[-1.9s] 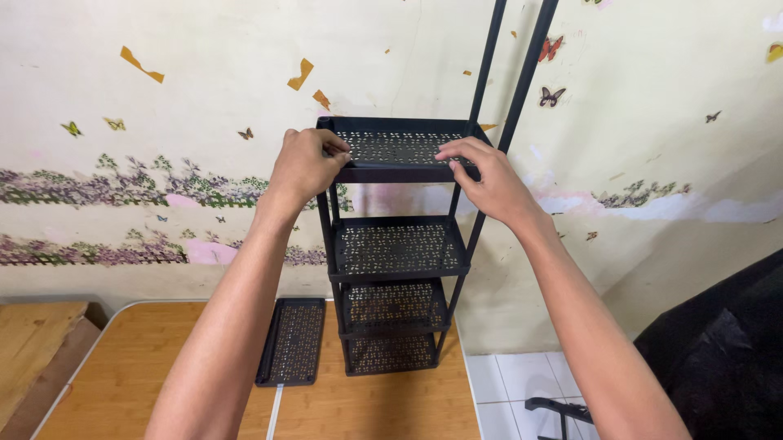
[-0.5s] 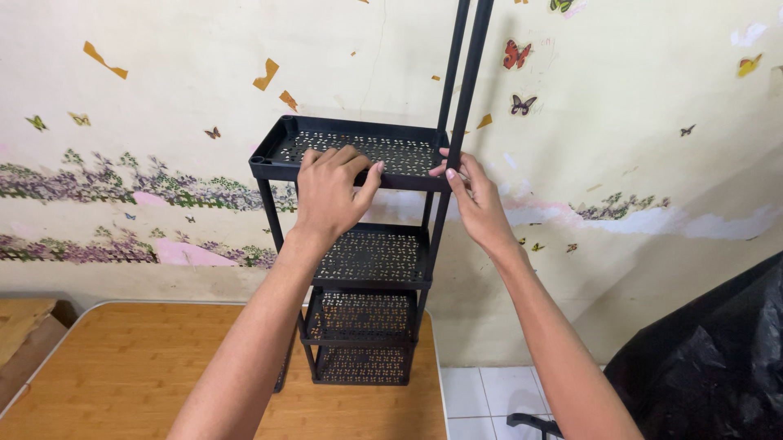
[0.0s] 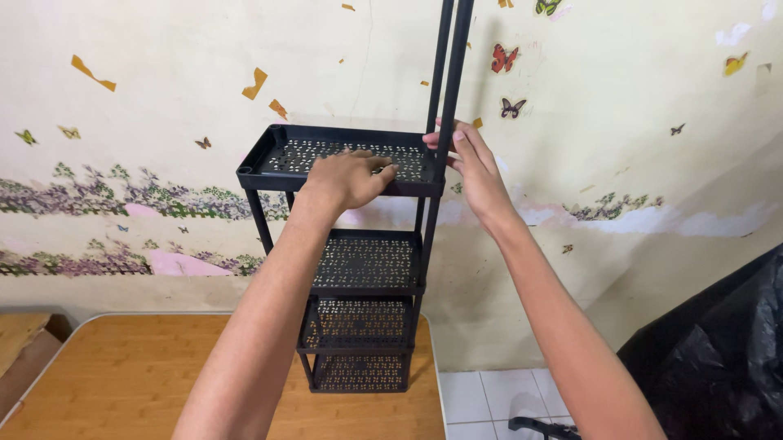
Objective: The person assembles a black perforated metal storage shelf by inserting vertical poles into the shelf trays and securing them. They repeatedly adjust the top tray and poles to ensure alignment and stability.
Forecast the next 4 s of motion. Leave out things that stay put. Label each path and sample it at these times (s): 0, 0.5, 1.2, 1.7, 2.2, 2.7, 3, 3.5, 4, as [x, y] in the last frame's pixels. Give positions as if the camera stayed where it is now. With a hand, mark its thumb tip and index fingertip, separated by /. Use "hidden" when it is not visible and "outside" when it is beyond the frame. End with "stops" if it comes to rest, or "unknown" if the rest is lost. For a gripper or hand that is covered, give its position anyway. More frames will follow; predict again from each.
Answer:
black pole: [456, 67] [462, 58] [499, 27] [486, 66] [473, 62] [456, 70] [454, 87] [452, 96] [409, 129]
left hand: [390, 171]/[385, 162] [392, 172]/[387, 166] [392, 173]/[391, 168] [396, 171]/[391, 167] [395, 172]/[390, 165] [397, 173]/[387, 163] [392, 171]/[382, 163] [365, 129]/[373, 131] [335, 152]/[342, 139]
right hand: [460, 128]/[436, 121] [450, 90]/[440, 122] outside/[497, 41] [493, 61]/[465, 103] [471, 71]/[450, 87] [452, 82]/[435, 74] [453, 92]/[431, 94] [429, 104]/[425, 106] [426, 105]/[434, 100]

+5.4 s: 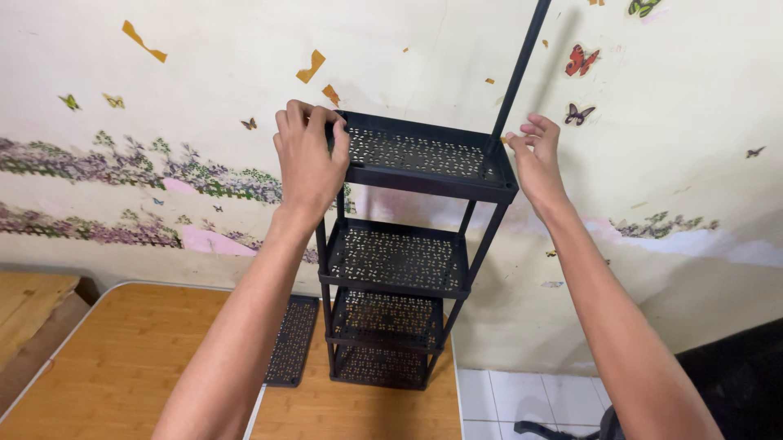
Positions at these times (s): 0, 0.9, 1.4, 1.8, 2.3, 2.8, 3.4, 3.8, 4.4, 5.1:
black tiered shelf rack: [396, 254] [410, 252] [405, 254] [398, 260] [388, 257] [386, 270] [395, 274] [387, 264] [372, 268] [380, 272]
black pole: [521, 64] [521, 64] [521, 64] [521, 64] [521, 64] [521, 64] [521, 64] [502, 91] [468, 101] [476, 84]
left hand: [341, 128]/[338, 125] [329, 130]/[305, 139] [372, 127]/[354, 112] [379, 122]/[381, 120] [363, 143]/[379, 128] [356, 149]/[359, 141] [365, 164]/[361, 155] [366, 147]/[347, 130] [409, 179]/[397, 189] [415, 187]/[398, 199]
right hand: [512, 137]/[533, 116] [506, 152]/[482, 153] [487, 159]/[462, 174] [454, 167]/[434, 185] [444, 160]/[427, 179] [440, 173]/[422, 199] [467, 168]/[446, 187] [452, 175]/[438, 189] [437, 151]/[461, 136] [463, 113]/[445, 147]

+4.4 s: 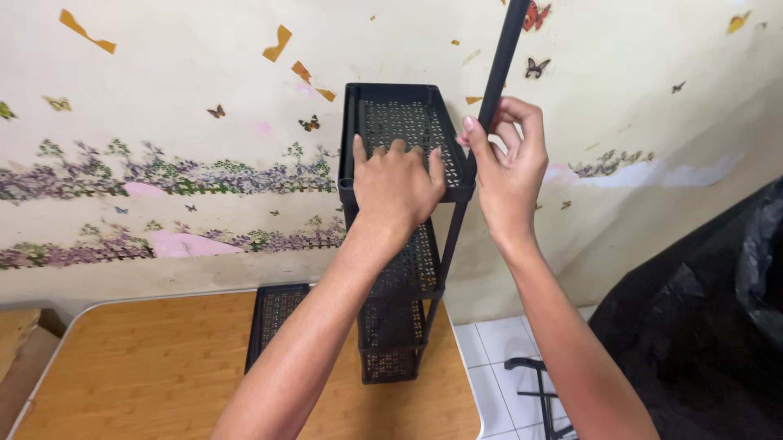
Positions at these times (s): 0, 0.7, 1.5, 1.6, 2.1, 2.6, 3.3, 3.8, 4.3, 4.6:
black pole: [500, 67] [508, 50] [495, 40] [502, 38] [500, 54] [504, 57] [501, 55] [503, 51] [496, 49] [492, 50]
left hand: [435, 153]/[416, 164] [441, 160]/[418, 175] [438, 159]/[418, 172] [444, 156]/[422, 169] [448, 165]/[423, 174] stops
right hand: [472, 121]/[493, 103] [503, 80]/[478, 116] [471, 147]/[493, 128] [475, 156]/[497, 136] [474, 163]/[487, 148] [484, 165]/[483, 148] [476, 166]/[478, 147] [484, 160]/[480, 140] [480, 162]/[478, 137] [473, 167]/[479, 135]

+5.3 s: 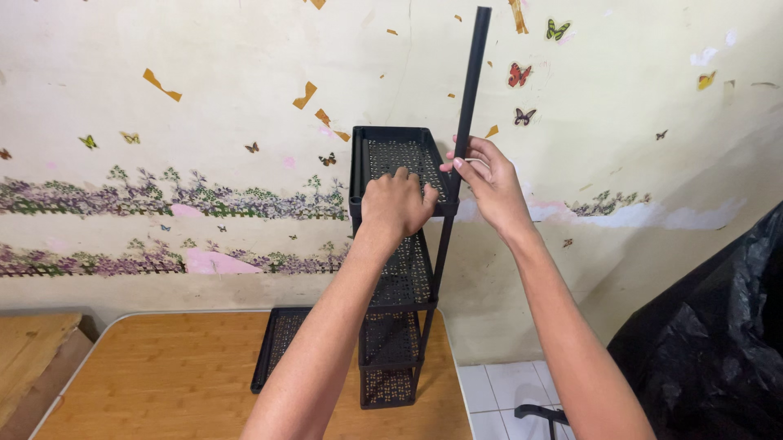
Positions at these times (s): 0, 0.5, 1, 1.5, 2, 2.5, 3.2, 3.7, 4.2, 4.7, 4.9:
black pole: [469, 105] [468, 104] [470, 111] [466, 136] [461, 140] [422, 141] [376, 169] [382, 169] [385, 170] [392, 174] [401, 171]
left hand: [429, 185]/[408, 192] [428, 184]/[407, 193] [432, 184]/[410, 191] [431, 183]/[412, 190] [422, 175]/[419, 176] [368, 175]/[355, 159] [369, 183]/[354, 167] [372, 178]/[368, 166] [350, 181]/[356, 169] [355, 186]/[370, 176] [368, 184]/[384, 185]
right hand: [455, 163]/[455, 144] [459, 161]/[451, 139] [458, 174]/[456, 149] [460, 185]/[464, 158] [465, 180]/[465, 148] [418, 166]/[414, 150] [387, 172]/[387, 166] [388, 175]/[385, 171] [393, 175]/[393, 171] [401, 183]/[395, 180] [411, 184]/[399, 179]

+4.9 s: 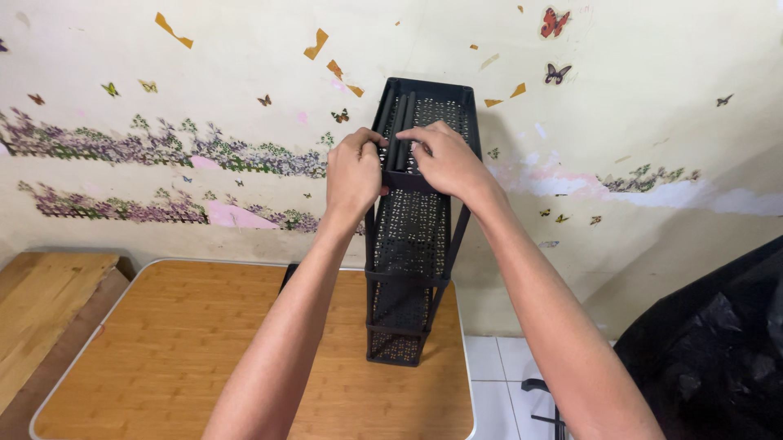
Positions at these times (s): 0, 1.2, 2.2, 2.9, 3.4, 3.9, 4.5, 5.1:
black pole: [406, 130] [416, 124] [398, 84] [331, 140] [331, 138] [337, 152] [315, 156] [296, 141]
left hand: [366, 142]/[385, 144] [374, 135]/[369, 122] [355, 103]/[327, 73] [280, 122]/[263, 98] [329, 143]/[325, 132] [334, 131]/[330, 155] [297, 111]/[284, 131] [261, 107]/[219, 67]
right hand: [415, 145]/[404, 139] [411, 155]/[420, 140] [454, 138]/[456, 125] [403, 177]/[404, 157] [394, 139]/[395, 123] [401, 150]/[397, 132] [352, 192]/[343, 171] [313, 201]/[307, 185]

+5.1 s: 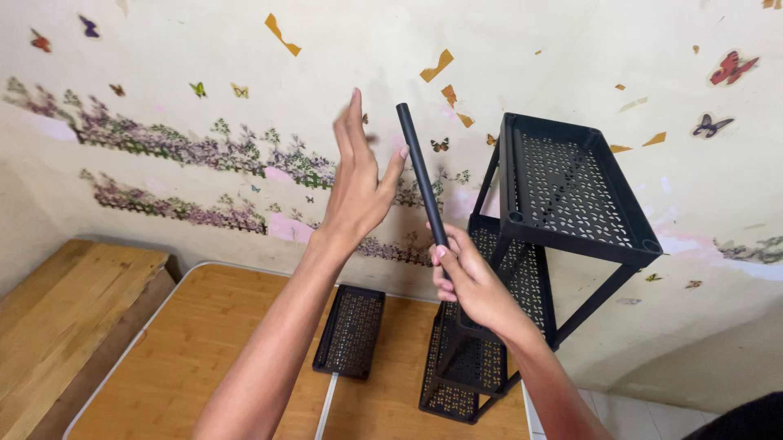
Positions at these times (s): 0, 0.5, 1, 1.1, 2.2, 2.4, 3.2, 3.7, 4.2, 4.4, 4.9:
black pole: [422, 183] [377, 197] [370, 281] [367, 299] [364, 340] [361, 336] hidden hidden hidden hidden hidden
left hand: [400, 147]/[356, 96] [369, 159]/[385, 182] [365, 295]/[370, 292] [361, 316]/[362, 313] [352, 353]/[349, 334] [351, 352]/[349, 332] [353, 308]/[353, 297] [369, 244]/[371, 232] [423, 192]/[429, 175] [470, 188]/[475, 176] [531, 191]/[523, 192]
right hand: [438, 257]/[427, 234] [378, 256]/[374, 246] [364, 312]/[365, 305] [367, 336]/[368, 327] [362, 358]/[369, 350] [356, 358]/[365, 347] [364, 310]/[372, 294] [380, 243]/[387, 222] [417, 185]/[427, 155] [468, 193]/[478, 159] [551, 238]/[559, 229]

